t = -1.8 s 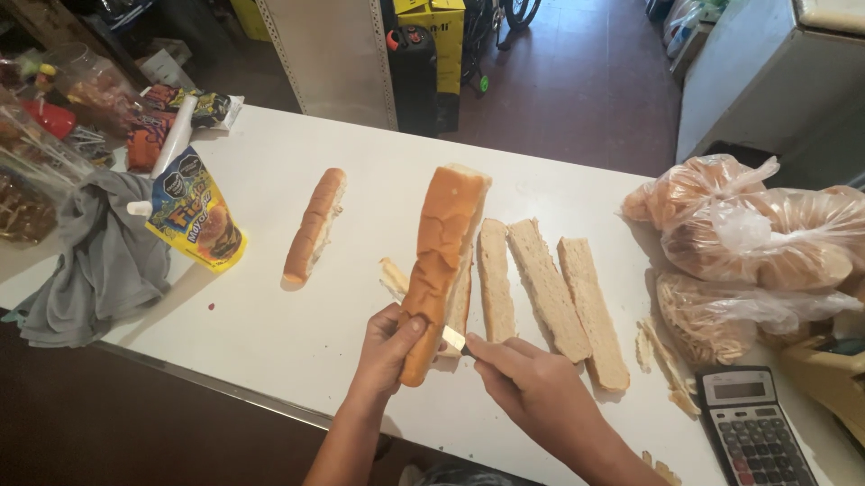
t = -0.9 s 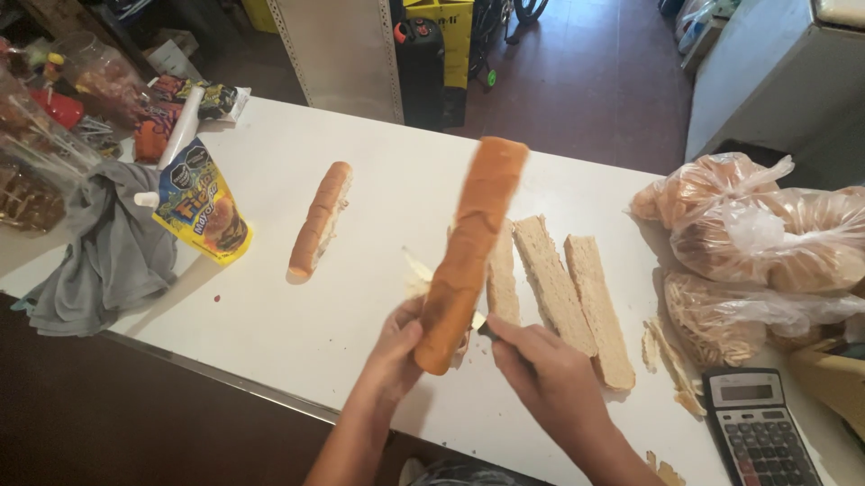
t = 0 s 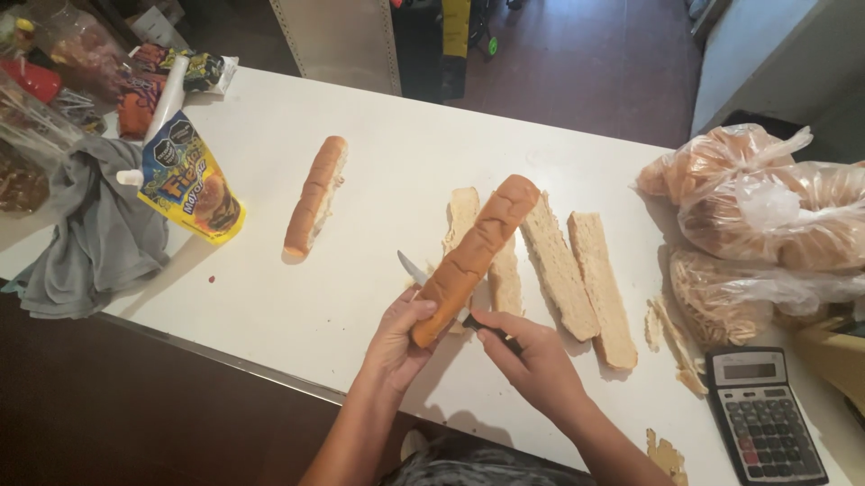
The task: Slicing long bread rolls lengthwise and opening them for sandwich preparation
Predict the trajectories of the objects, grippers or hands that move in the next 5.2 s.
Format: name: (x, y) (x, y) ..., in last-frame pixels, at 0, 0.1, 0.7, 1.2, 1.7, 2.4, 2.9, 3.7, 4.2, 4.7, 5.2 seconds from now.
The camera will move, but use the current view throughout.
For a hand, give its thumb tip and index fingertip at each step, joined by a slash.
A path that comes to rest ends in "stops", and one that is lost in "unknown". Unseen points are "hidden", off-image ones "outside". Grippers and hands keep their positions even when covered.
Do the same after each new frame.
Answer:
long bread roll: (474, 259) (473, 255) (459, 245) (449, 234) (457, 237) (412, 245) (396, 242) (406, 255) (388, 233) (509, 262) (526, 285)
black-handled knife: (464, 315) (462, 317) (456, 329) (444, 325) (442, 323) (444, 333) (440, 328) (441, 332) (497, 315) (549, 272) (561, 275)
torn strip of bread: hidden hidden hidden hidden hidden hidden hidden (384, 287) (369, 268) (454, 301) (473, 316)
left hand: (436, 305)/(438, 283) (432, 303)/(433, 279) (429, 299)/(425, 274) (425, 288)/(421, 270) (428, 282)/(434, 260) (379, 265)/(426, 245) (393, 277)/(416, 244) (397, 247)/(420, 252) (401, 246)/(395, 243) (502, 320)/(495, 304) (496, 324)/(507, 311)
right hand: (484, 338)/(472, 320) (486, 341)/(474, 325) (479, 351)/(466, 330) (470, 352)/(458, 331) (465, 346)/(455, 326) (463, 351)/(447, 331) (460, 345)/(446, 331) (464, 355)/(452, 340) (488, 335)/(483, 332) (509, 304)/(525, 261) (519, 298)/(517, 304)

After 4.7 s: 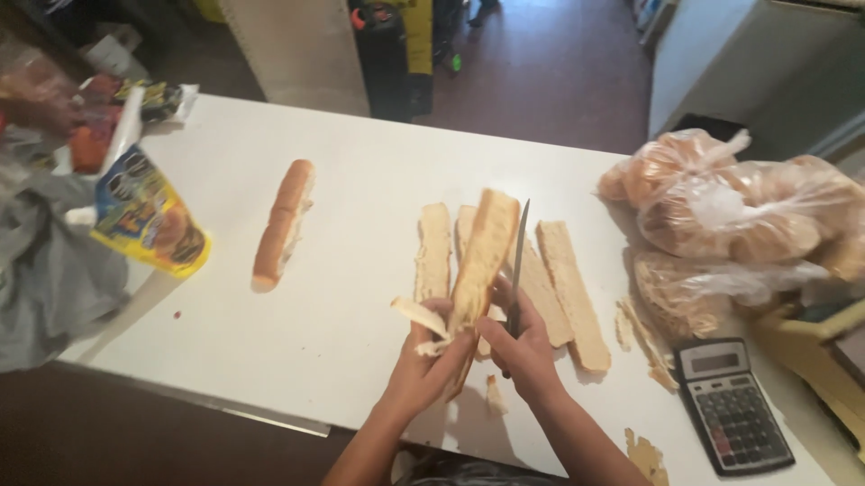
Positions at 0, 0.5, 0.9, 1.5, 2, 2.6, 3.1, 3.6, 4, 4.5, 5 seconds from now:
long bread roll: (477, 277) (496, 298) (509, 303) (721, 390) (636, 375) (474, 322) (452, 318) (471, 331) (483, 343) (468, 330) (478, 338)
black-handled knife: (516, 283) (529, 285) (543, 294) hidden hidden (563, 340) (540, 351) (540, 358) (519, 336) (509, 333) (518, 326)
torn strip of bread: (423, 321) (445, 334) (444, 323) (569, 327) (595, 330) (634, 334) stops
left hand: (472, 336)/(465, 320) (469, 340)/(479, 325) (451, 331)/(466, 314) (567, 348)/(566, 320) (627, 324)/(652, 347) (458, 279)/(497, 293) (439, 276)/(459, 280) (466, 303)/(482, 306) (485, 310)/(485, 320) (467, 296)/(472, 283) (481, 305)/(489, 304)
right hand: (480, 319)/(493, 274) (490, 312)/(489, 317) (502, 306)/(502, 292) (704, 403)/(711, 381) (630, 381)/(629, 359) (577, 380)/(569, 342) (583, 389)/(565, 365) (577, 383)/(551, 363) (553, 361)/(539, 344) (551, 367)/(537, 353) (555, 357)/(539, 345)

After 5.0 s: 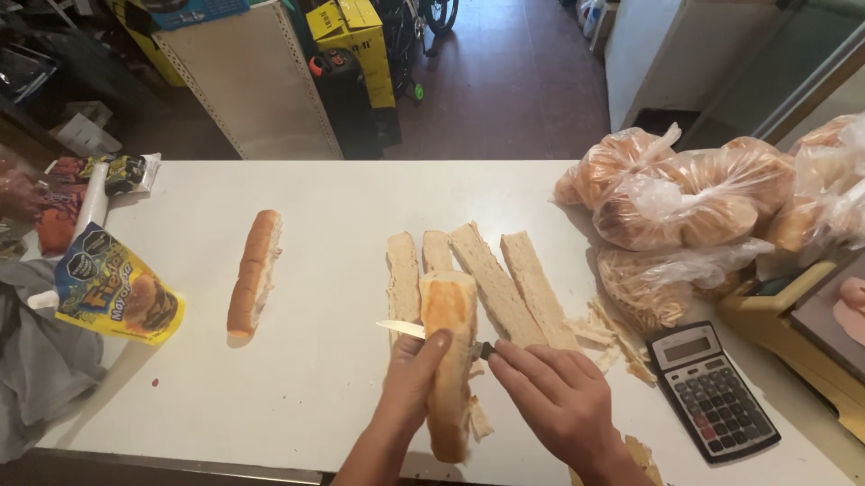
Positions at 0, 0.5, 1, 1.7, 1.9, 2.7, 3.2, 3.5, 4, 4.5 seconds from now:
long bread roll: (449, 362) (446, 365) (433, 372) (442, 382) (453, 389) (436, 385) (423, 383) (435, 382) (428, 381) (436, 382)
black-handled knife: (473, 347) (478, 339) (468, 351) (489, 339) (482, 338) (471, 346) (479, 357) (481, 357) (490, 360) (507, 335)
left hand: (446, 329)/(455, 326) (444, 332)/(449, 334) (425, 320)/(448, 312) (443, 330)/(450, 321) (460, 342)/(466, 333) (441, 361)/(453, 301) (448, 354)/(449, 325) (469, 364)/(466, 333) (463, 380)/(466, 342) (476, 376)/(478, 341)
right hand: (512, 371)/(496, 362) (518, 370)/(504, 358) (512, 384)/(496, 372) (527, 366)/(510, 356) (514, 362)/(501, 354) (510, 376)/(497, 367) (539, 395)/(519, 376) (532, 388)/(520, 377) (552, 396)/(536, 379) (554, 374)/(552, 368)

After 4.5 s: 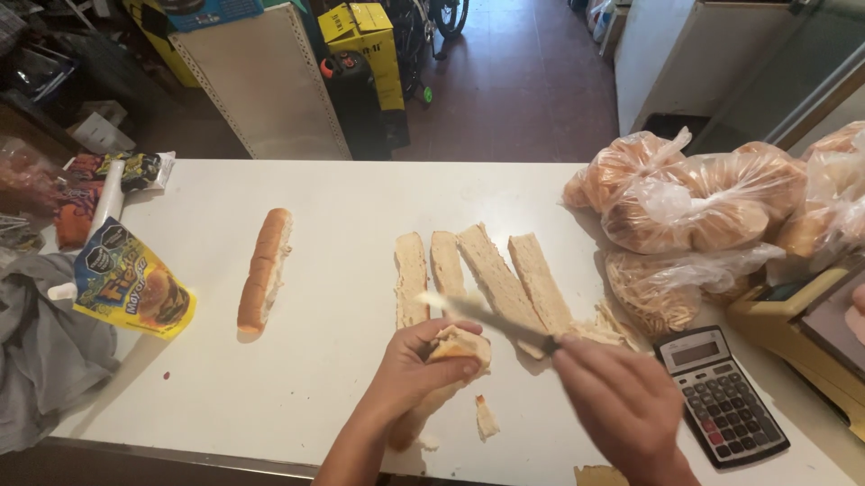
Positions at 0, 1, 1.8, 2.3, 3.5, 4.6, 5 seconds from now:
long bread roll: (441, 374) (480, 342) hidden hidden hidden hidden hidden
black-handled knife: (511, 328) (515, 327) (463, 238) (382, 233) (590, 387) (617, 334) (625, 318)
bread roll half: hidden hidden (323, 322) (307, 298) (314, 315) stops
bread roll half: hidden hidden (408, 307) (352, 291) stops
left hand: (480, 369)/(482, 335) (485, 341)/(472, 296) (331, 300)/(309, 289) (370, 324)/(368, 298) (492, 460)/(487, 462) (283, 280)/(241, 268) (280, 284)/(265, 277)
right hand: (556, 367)/(555, 360) (467, 375)/(484, 347) (416, 288)/(441, 286) (374, 278)/(383, 276) (584, 392)/(583, 392) unknown

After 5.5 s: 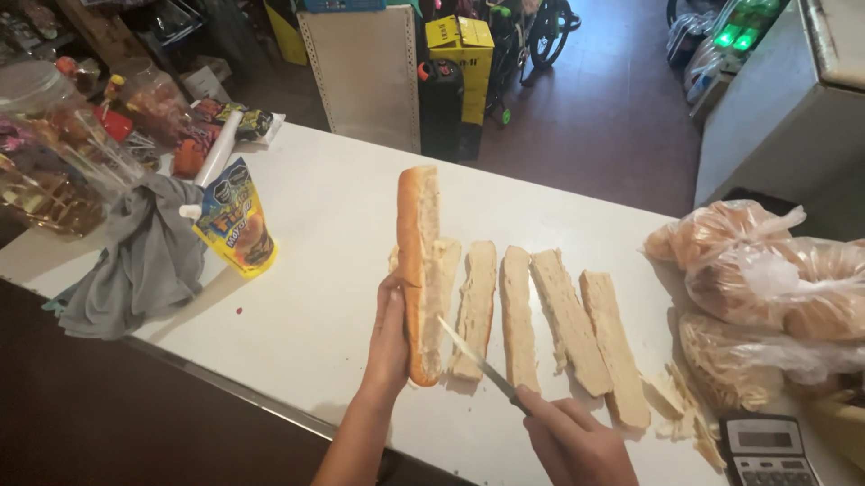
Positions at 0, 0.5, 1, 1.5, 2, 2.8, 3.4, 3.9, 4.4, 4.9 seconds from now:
long bread roll: (420, 274) (442, 290) (471, 310) (528, 286) (524, 285) (506, 263) (499, 265) (495, 252) (466, 249) (437, 251)
black-handled knife: (497, 378) (512, 393) (498, 383) (518, 352) (498, 359) (497, 370) (482, 373) (459, 378) (457, 385) (542, 396)
left hand: (396, 290)/(414, 279) (420, 316)/(434, 306) (455, 355)/(456, 338) (470, 363)/(475, 324) (451, 348)/(462, 324) (436, 336)/(445, 318) (435, 331)/(442, 314) (439, 323)/(439, 309) (426, 317)/(425, 316) (403, 306)/(417, 304)
right hand: (537, 425)/(526, 393) (560, 452)/(544, 416) (533, 423)/(518, 391) (538, 385)/(539, 355) (520, 397)/(515, 364) (531, 417)/(519, 384) (511, 414)/(499, 380) (488, 415)/(478, 385) (486, 421)/(475, 391) (579, 442)/(561, 410)

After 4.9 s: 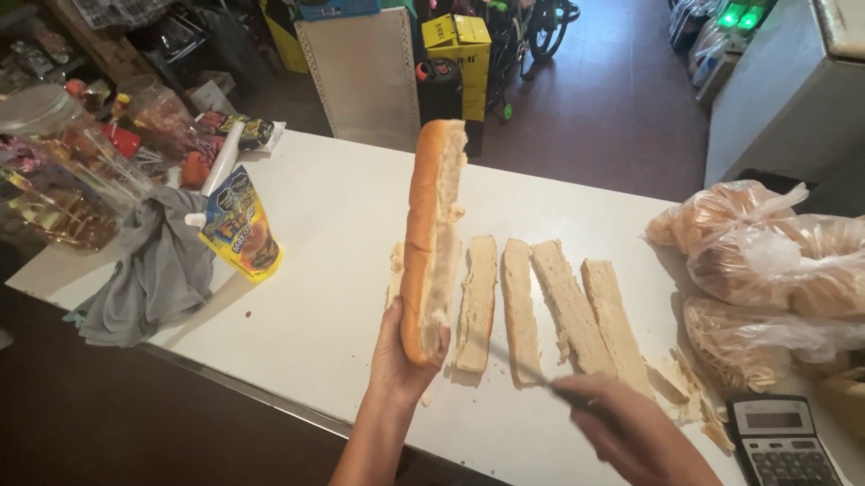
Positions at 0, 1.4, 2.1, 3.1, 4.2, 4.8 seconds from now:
long bread roll: (432, 243) (427, 298) (442, 334) (456, 340) (452, 342) (469, 350)
black-handled knife: (538, 378) (525, 371) (516, 385) (528, 375) (519, 375) (521, 366)
left hand: (401, 298)/(415, 296) (398, 293)/(431, 266) (413, 310)/(441, 270) (459, 316)/(467, 311) (435, 295)/(413, 249) (439, 297)/(413, 257)
right hand: (576, 421)/(557, 390) (576, 409)/(568, 395) (555, 463)/(548, 401) (571, 397)/(560, 385) (564, 394)/(552, 384) (559, 386)/(547, 375)

